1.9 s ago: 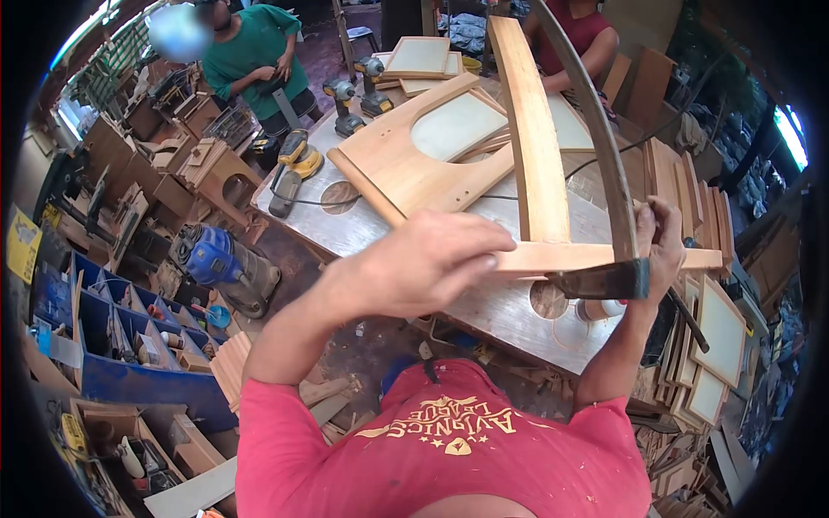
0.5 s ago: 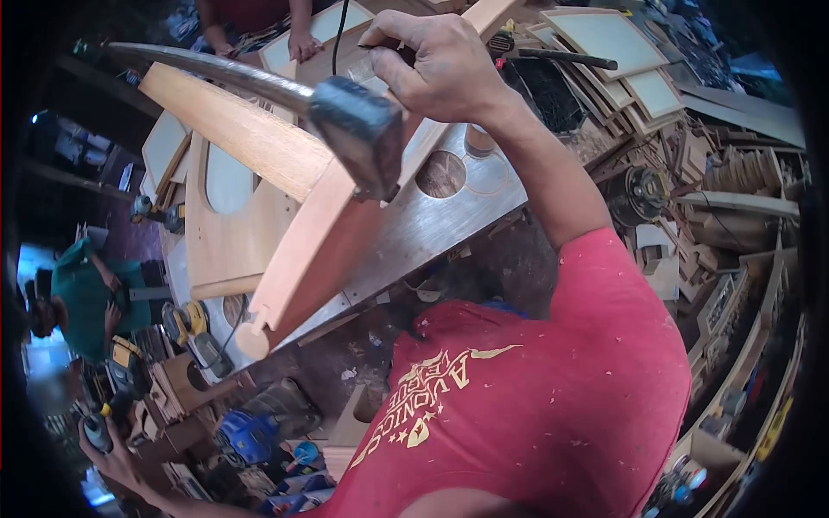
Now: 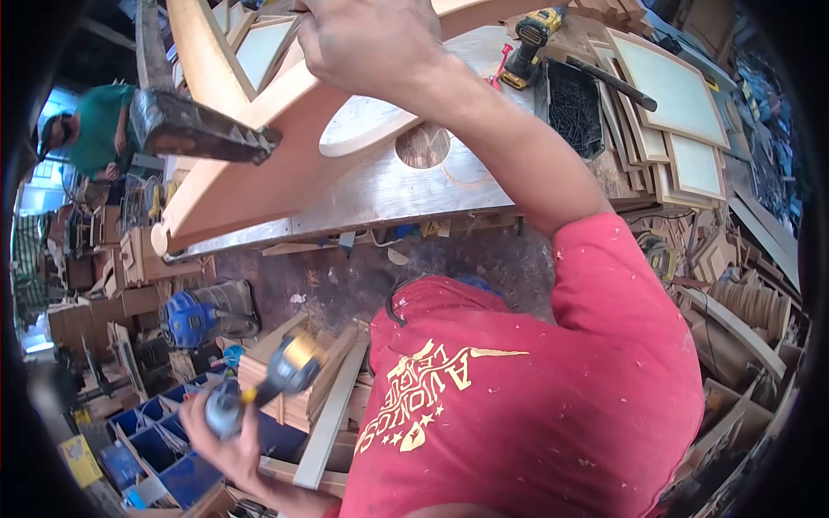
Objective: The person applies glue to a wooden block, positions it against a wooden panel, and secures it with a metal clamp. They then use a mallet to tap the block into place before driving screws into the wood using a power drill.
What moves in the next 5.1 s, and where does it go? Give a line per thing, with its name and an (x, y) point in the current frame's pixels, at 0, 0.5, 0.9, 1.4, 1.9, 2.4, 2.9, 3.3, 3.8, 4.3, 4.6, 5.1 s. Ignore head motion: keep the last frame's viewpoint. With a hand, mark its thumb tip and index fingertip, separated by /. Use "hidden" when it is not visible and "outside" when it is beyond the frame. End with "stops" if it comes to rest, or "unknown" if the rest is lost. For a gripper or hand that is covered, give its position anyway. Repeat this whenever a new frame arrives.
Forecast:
clamped wooden panel and rail assembly: (291, 129) (273, 122) (267, 117) (261, 123) (269, 122) (272, 124) (273, 127) (271, 132) (261, 130) (252, 121) (255, 114) (253, 128)
grey and yellow cordless impact driver: (256, 388) (407, 190) (425, 172) (404, 170) (404, 170) (404, 170) (404, 170) (404, 170) (403, 169) (397, 173) stops
black screw: hidden hidden hidden hidden hidden (499, 103) (489, 103) (482, 105) hidden hidden hidden hidden
left hand: (239, 407)/(206, 391) (400, 184)/(393, 146) (438, 166)/(418, 118) (157, 158)/(147, 139) (237, 46)/(230, 64) (236, 41)/(232, 76) (239, 49)/(236, 73) (242, 48)/(233, 77) (234, 52)/(234, 72) (225, 52)/(238, 52) (230, 52)/(238, 64) (226, 45)/(235, 46)
right hand: (312, 16)/(314, 8) (303, 10)/outside (300, 10)/outside outside outside (515, 94)/(513, 95) (498, 94)/(496, 96) (492, 96)/(511, 90) (400, 209)/(439, 168) (244, 197)/(233, 136) (247, 189)/(231, 141) (248, 199)/(236, 148)

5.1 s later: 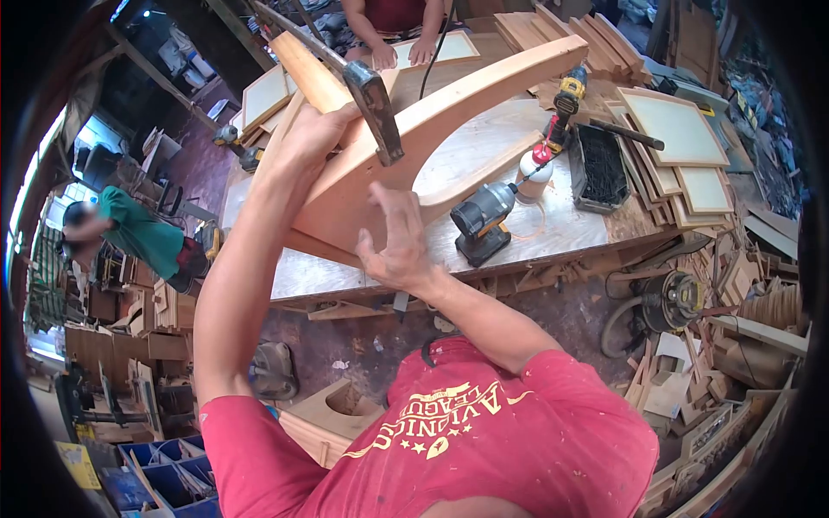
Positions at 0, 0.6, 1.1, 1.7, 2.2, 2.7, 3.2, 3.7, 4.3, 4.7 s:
grey and yellow cordless impact driver: (483, 220) (483, 220) (487, 215) (516, 313) (471, 325) (465, 312) (462, 306) (471, 312) stops
black screw: hidden hidden hidden hidden (385, 202) (383, 188) (381, 186) (387, 183) (385, 184) (380, 180)
left hand: (368, 93)/(362, 98) (364, 102)/(355, 107) (353, 105)/(353, 110) (359, 96)/(354, 98) (361, 107)/(363, 110) (363, 107)/(366, 111) (365, 103)/(364, 107) (368, 102)/(362, 115) (366, 107)/(367, 117) (370, 102)/(370, 116)
right hand: (368, 229)/(375, 179) (456, 264)/(493, 237) (464, 216)/(512, 206) (515, 299)/(504, 280) (451, 332)/(455, 293) (442, 318)/(446, 284) (440, 312)/(439, 279) (441, 327)/(450, 286) (445, 314)/(449, 271) (441, 314)/(444, 277)

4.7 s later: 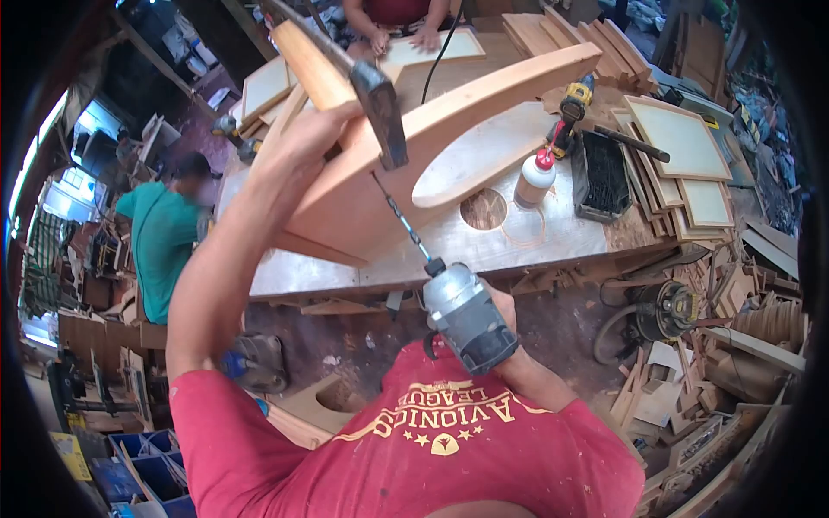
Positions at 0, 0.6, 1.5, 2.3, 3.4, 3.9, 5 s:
grey and yellow cordless impact driver: (466, 317) (496, 309) (478, 331) (472, 329) (483, 323) (484, 326) (474, 315)
black screw: (378, 183) (383, 181) (370, 181) (370, 181) (395, 204) (395, 206) (392, 198)
left hand: (371, 99)/(370, 113) (376, 102)/(372, 109) (371, 101)/(370, 113) (350, 72)/(338, 87) (360, 85)/(310, 95) (364, 85)/(320, 101) (370, 82)/(354, 99)
right hand: (436, 321)/(440, 284) (456, 319)/(449, 297) (447, 331)/(452, 297) (440, 328)/(456, 288) (452, 328)/(460, 300) (454, 330)/(464, 293) (446, 324)/(454, 282)

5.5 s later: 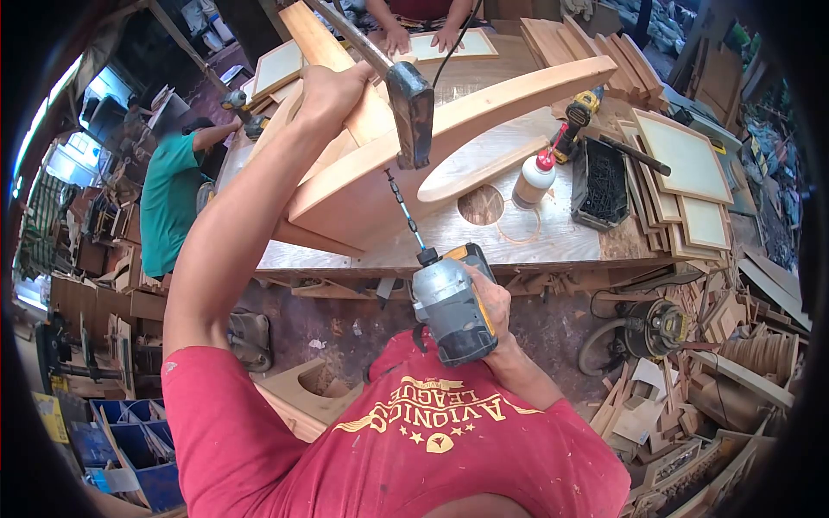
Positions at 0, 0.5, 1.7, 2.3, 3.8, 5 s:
grey and yellow cordless impact driver: (453, 306) (455, 306) (450, 282) (452, 282) (455, 279) (570, 260)
left hand: (375, 64)/(357, 84) (372, 65)/(358, 80) (372, 66)/(362, 80) (374, 69)/(329, 79) (366, 75)/(357, 83) (367, 66)/(351, 87)
right hand: (428, 312)/(448, 264) (424, 309)/(440, 268) (422, 293)/(439, 242) (425, 289)/(439, 241) (434, 286)/(445, 231) (536, 261)/(551, 248)

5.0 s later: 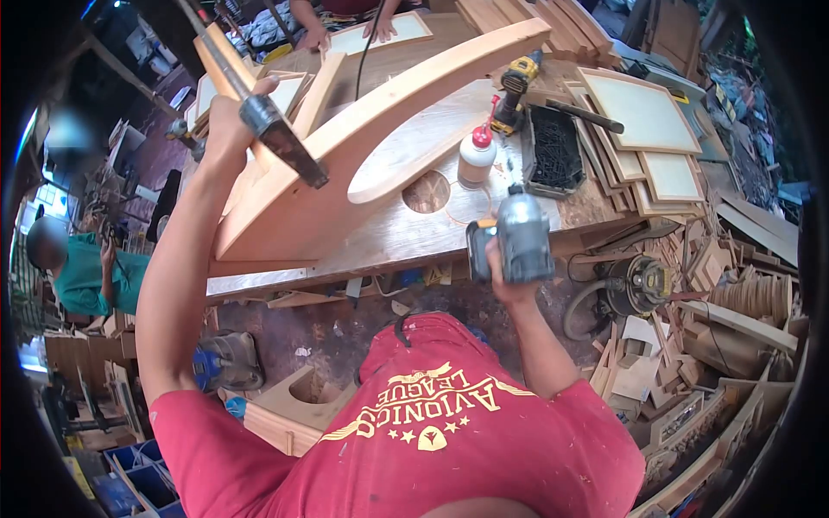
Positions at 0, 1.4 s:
clamped wooden panel and rail assembly: (317, 175) (305, 234)
grey and yellow cordless impact driver: (518, 240) (415, 159)
left hand: (272, 81)/(263, 104) (211, 111)/(198, 96)
right hand: (481, 246)/(495, 229) (336, 248)/(331, 209)

